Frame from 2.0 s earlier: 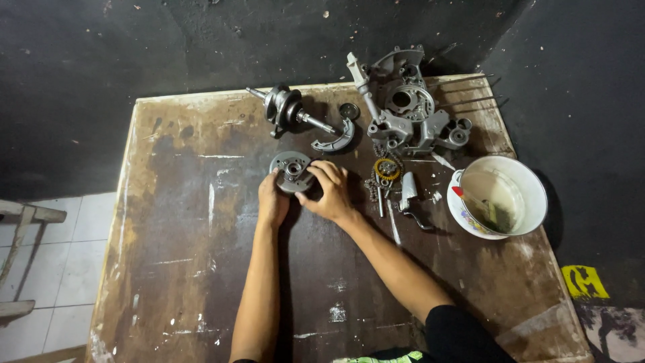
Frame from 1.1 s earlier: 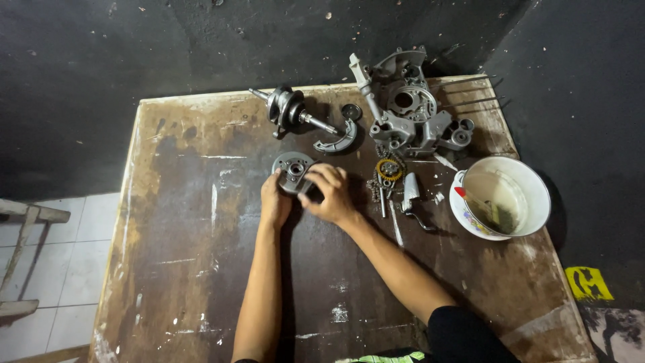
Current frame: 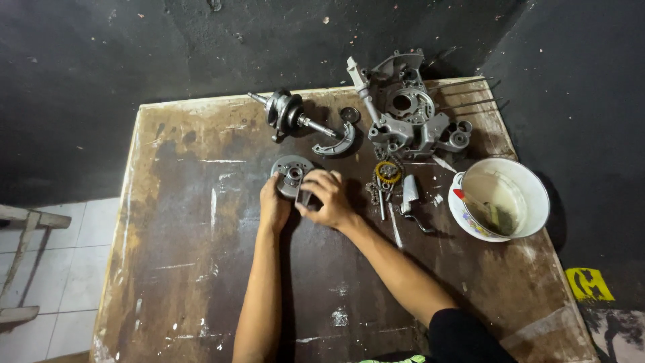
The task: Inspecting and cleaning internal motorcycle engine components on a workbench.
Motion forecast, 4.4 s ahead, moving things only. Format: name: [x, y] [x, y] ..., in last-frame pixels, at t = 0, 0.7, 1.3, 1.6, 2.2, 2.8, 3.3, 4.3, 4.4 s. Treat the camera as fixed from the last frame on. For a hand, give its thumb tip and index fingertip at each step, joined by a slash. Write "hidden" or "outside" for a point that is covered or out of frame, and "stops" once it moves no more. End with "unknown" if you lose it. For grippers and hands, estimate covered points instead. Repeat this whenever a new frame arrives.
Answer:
right hand: [298, 205]/[304, 189] [295, 211]/[299, 190] [296, 210]/[302, 192] [297, 207]/[303, 189] [296, 208]/[303, 190] [294, 208]/[306, 176] [293, 216]/[301, 189] [295, 206]/[302, 185] [300, 193]/[307, 176]

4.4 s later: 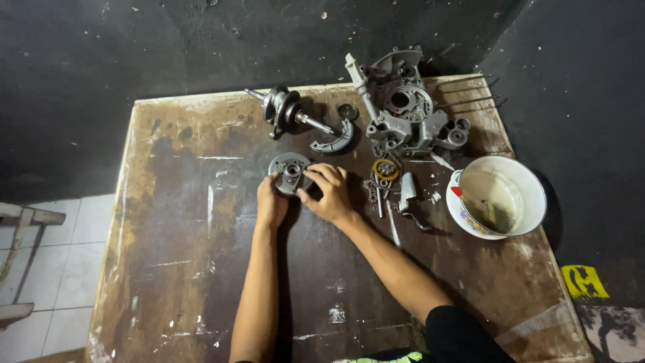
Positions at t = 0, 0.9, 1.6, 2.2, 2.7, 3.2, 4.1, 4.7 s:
dark sanding block: [308, 185] [304, 192] [305, 189] [302, 195] [301, 197] [308, 186] [308, 179] [308, 187]
right hand: [298, 191]/[306, 174] [296, 203]/[303, 182] [296, 199]/[304, 177] [296, 197]/[301, 183] [295, 204]/[301, 186] [299, 192]/[307, 175] [305, 186]/[304, 170] [298, 197]/[304, 176]

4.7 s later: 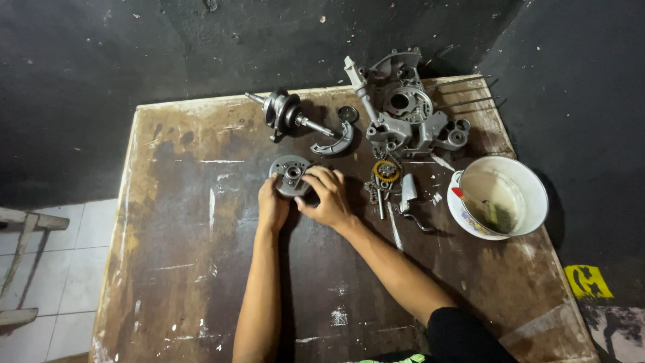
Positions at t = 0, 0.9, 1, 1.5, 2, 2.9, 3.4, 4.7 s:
dark sanding block: [307, 190] [304, 198] [307, 189] [301, 203] [306, 191] [305, 194] [302, 204] [309, 188]
right hand: [298, 199]/[304, 179] [296, 206]/[301, 188] [297, 201]/[304, 178] [291, 215]/[298, 191] [295, 205]/[304, 177] [295, 202]/[303, 183] [294, 212]/[299, 194] [306, 186]/[304, 179]

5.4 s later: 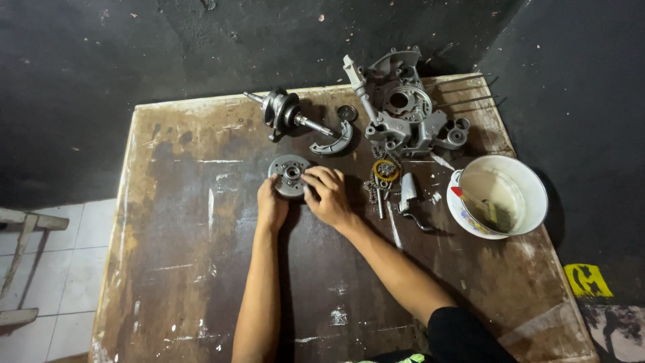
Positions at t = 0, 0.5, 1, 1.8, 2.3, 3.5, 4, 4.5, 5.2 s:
dark sanding block: [309, 188] [300, 203] [303, 190] [291, 199] [306, 184] [291, 200] [307, 181] [304, 189] [307, 185]
right hand: [305, 186]/[304, 178] [290, 210]/[295, 188] [293, 206]/[305, 177] [293, 208]/[294, 190] [302, 190]/[308, 175] [295, 210]/[292, 194] [305, 186]/[310, 172] [300, 194]/[303, 182] [301, 192]/[306, 176]

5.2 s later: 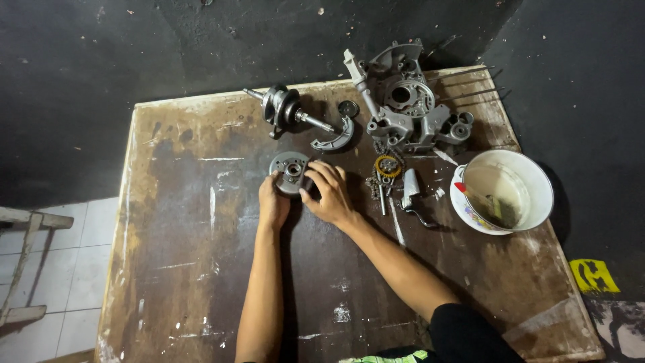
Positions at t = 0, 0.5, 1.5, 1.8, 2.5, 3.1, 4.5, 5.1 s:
dark sanding block: [307, 183] [309, 188] [307, 196] [307, 192] [303, 202] [301, 199] [309, 187] [305, 189]
right hand: [301, 190]/[307, 174] [301, 194]/[307, 186] [296, 202]/[303, 188] [297, 202]/[303, 181] [293, 212]/[299, 190] [294, 208]/[299, 188] [299, 198]/[304, 177] [298, 201]/[306, 178]

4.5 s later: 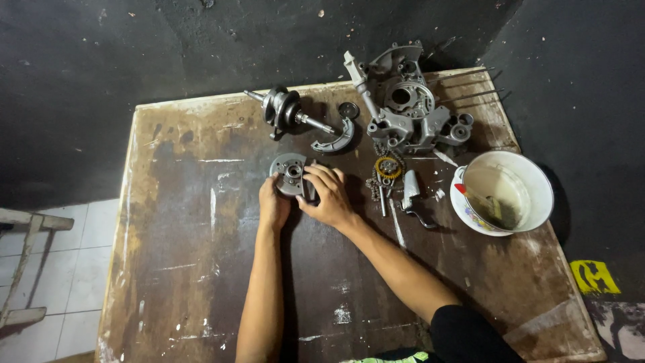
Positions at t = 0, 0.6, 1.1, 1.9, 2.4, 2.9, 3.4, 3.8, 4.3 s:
left hand: [275, 174]/[285, 168] [274, 173]/[284, 170] [265, 171]/[286, 165] [282, 173]/[292, 192] [297, 179]/[303, 181] [295, 181]/[299, 185] [295, 181]/[300, 182] [290, 179]/[301, 190] [308, 187]/[309, 186]
right hand: [299, 198]/[305, 177] [298, 201]/[306, 179] [292, 211]/[299, 184] [303, 198]/[307, 175] [304, 193]/[318, 167] [300, 207]/[308, 181] [301, 202]/[310, 178] [305, 199]/[313, 171] [305, 200]/[313, 168]

